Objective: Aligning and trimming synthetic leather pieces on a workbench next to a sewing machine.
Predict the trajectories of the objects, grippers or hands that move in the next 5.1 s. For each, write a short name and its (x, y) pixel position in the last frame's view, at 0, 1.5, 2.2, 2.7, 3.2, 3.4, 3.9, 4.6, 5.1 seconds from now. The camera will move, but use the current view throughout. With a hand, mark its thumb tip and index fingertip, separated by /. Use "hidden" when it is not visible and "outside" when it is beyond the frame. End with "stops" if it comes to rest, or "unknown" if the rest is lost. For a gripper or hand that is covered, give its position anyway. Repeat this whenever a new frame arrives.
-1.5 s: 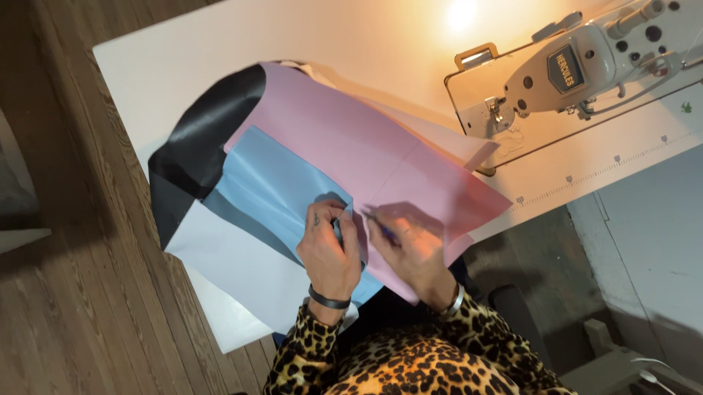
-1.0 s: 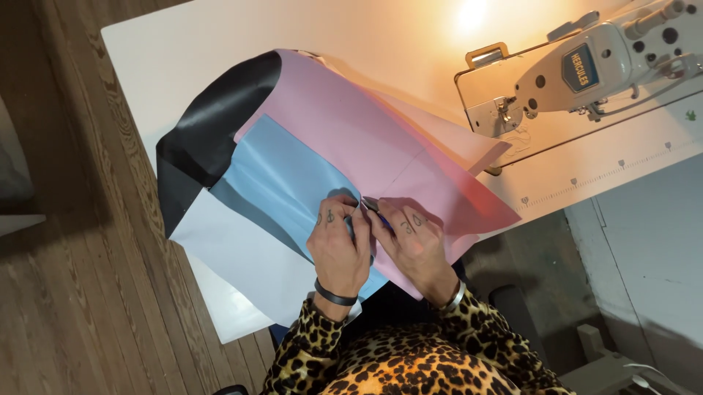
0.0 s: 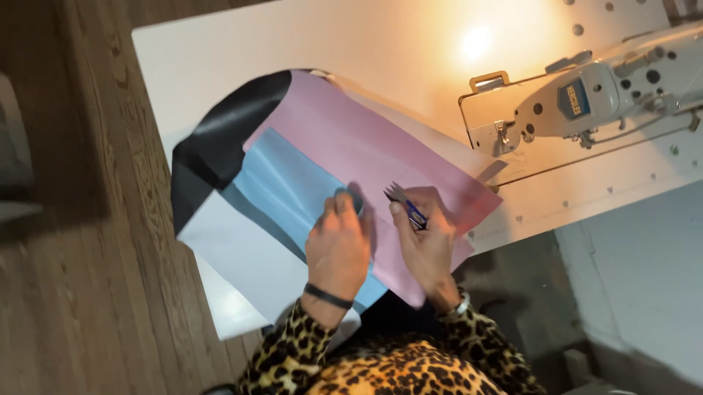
blue-handled thread snips: (406, 205) (384, 216) (374, 214) (372, 215) (371, 213) (371, 210) (372, 211) (389, 159) (408, 196)
left hand: (362, 210)/(353, 200) (355, 204)/(351, 204) (353, 204)/(350, 206) (354, 205)/(351, 207) (351, 204)/(348, 208) (352, 205)/(349, 209) (353, 206)/(349, 209) (343, 219)/(340, 220) (352, 215)/(347, 213)
right hand: (396, 204)/(404, 199) (392, 203)/(384, 230) (379, 203)/(377, 232) (377, 205)/(379, 232) (378, 205)/(381, 233) (376, 204)/(379, 230) (377, 207)/(380, 231) (395, 160)/(384, 180) (419, 183)/(406, 205)

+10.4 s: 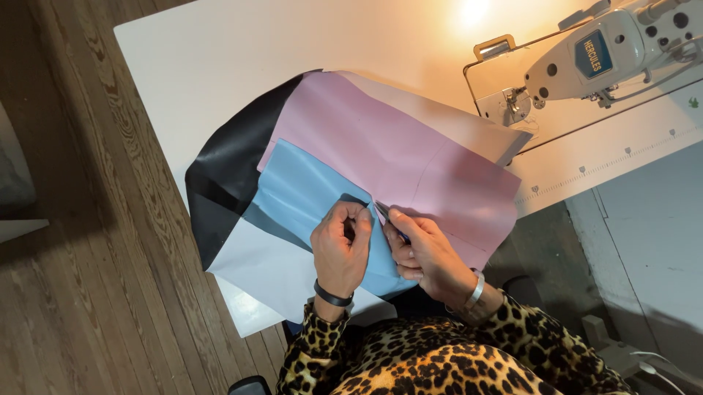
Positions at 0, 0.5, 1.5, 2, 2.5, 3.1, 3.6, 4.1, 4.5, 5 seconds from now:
pink, blue, black and white patchwork leather piece: (341, 187) (341, 188) (336, 189) (342, 192) (342, 190) (344, 193) (332, 176) (329, 180) (325, 180) (321, 175)
blue-handled thread snips: (391, 219) (413, 216) (395, 214) (390, 220) (390, 223) (411, 217) (392, 154) (380, 165) (372, 215) (366, 210)
left hand: (367, 211)/(362, 218) (366, 211)/(362, 217) (366, 211)/(358, 217) (372, 215)/(364, 223) (372, 216)/(365, 223) (372, 219)/(365, 226) (354, 200)/(347, 194) (347, 195)/(343, 197) stops
right hand: (397, 211)/(403, 242) (410, 203)/(405, 227) (402, 203)/(399, 228) (395, 214)/(396, 237) (397, 220)/(396, 241) (416, 206)/(407, 224) (393, 157)/(388, 171) (379, 165)/(382, 170) (376, 203)/(373, 225) (369, 202)/(368, 225)

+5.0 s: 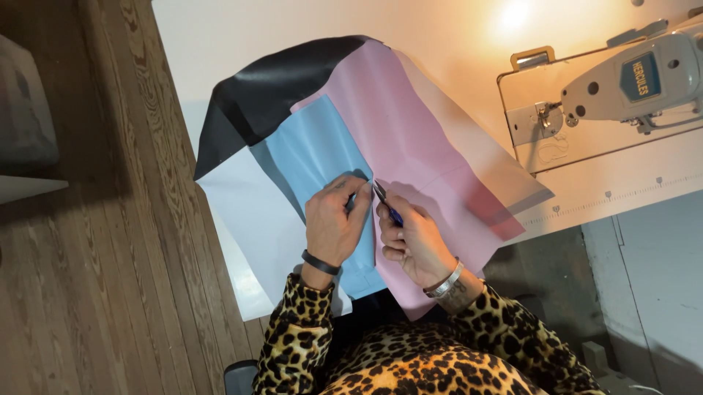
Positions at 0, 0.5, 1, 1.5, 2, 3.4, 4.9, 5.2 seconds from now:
pink, blue, black and white patchwork leather piece: (347, 162) (350, 163) (350, 167) (348, 169) (354, 170) (351, 180) stops
blue-handled thread snips: (387, 203) (388, 200) (407, 131) (408, 200) (389, 209) (417, 172) (396, 205) (419, 147)
right hand: (391, 196)/(387, 218) (392, 193)/(390, 215) (417, 132)/(396, 153) (409, 183)/(401, 204) (392, 201)/(391, 225) (419, 177)/(408, 181) (400, 198)/(397, 220) (422, 156)/(408, 175)

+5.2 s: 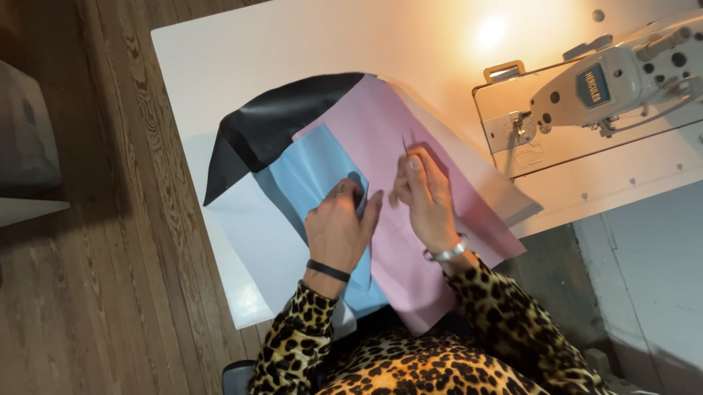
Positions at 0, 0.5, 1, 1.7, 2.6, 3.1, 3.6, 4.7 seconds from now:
blue-handled thread snips: (409, 151) (396, 153) (380, 209) (382, 208) (385, 211) (388, 210) (382, 206) (389, 140)
left hand: (373, 194)/(357, 197) (362, 192)/(355, 197) (357, 188)/(354, 193) (357, 189)/(353, 196) (359, 191)/(355, 198) (359, 191)/(355, 197) (357, 190)/(355, 198) (361, 198)/(354, 202)
right hand: (412, 159)/(399, 177) (402, 152)/(397, 168) (383, 199)/(381, 221) (383, 199)/(384, 219) (386, 201)/(385, 223) (389, 201)/(386, 221) (384, 198)/(382, 220) (392, 147)/(384, 156)

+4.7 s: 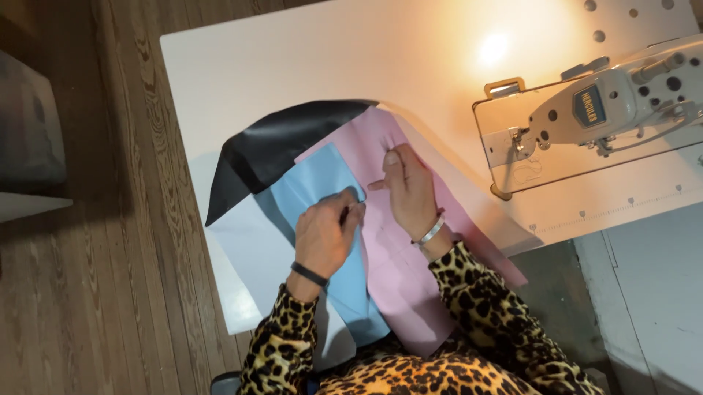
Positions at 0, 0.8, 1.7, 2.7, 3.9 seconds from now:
blue-handled thread snips: (390, 153) (379, 221) (396, 168) (369, 223) (393, 140)
left hand: (360, 208)/(354, 212) (357, 202)/(353, 209) (361, 200)/(350, 208) (349, 209)/(337, 222) (357, 202)/(343, 209)
right hand: (393, 159)/(385, 168) (382, 210)/(378, 234) (404, 169)/(393, 191) (371, 212)/(371, 236) (401, 147)/(392, 165)

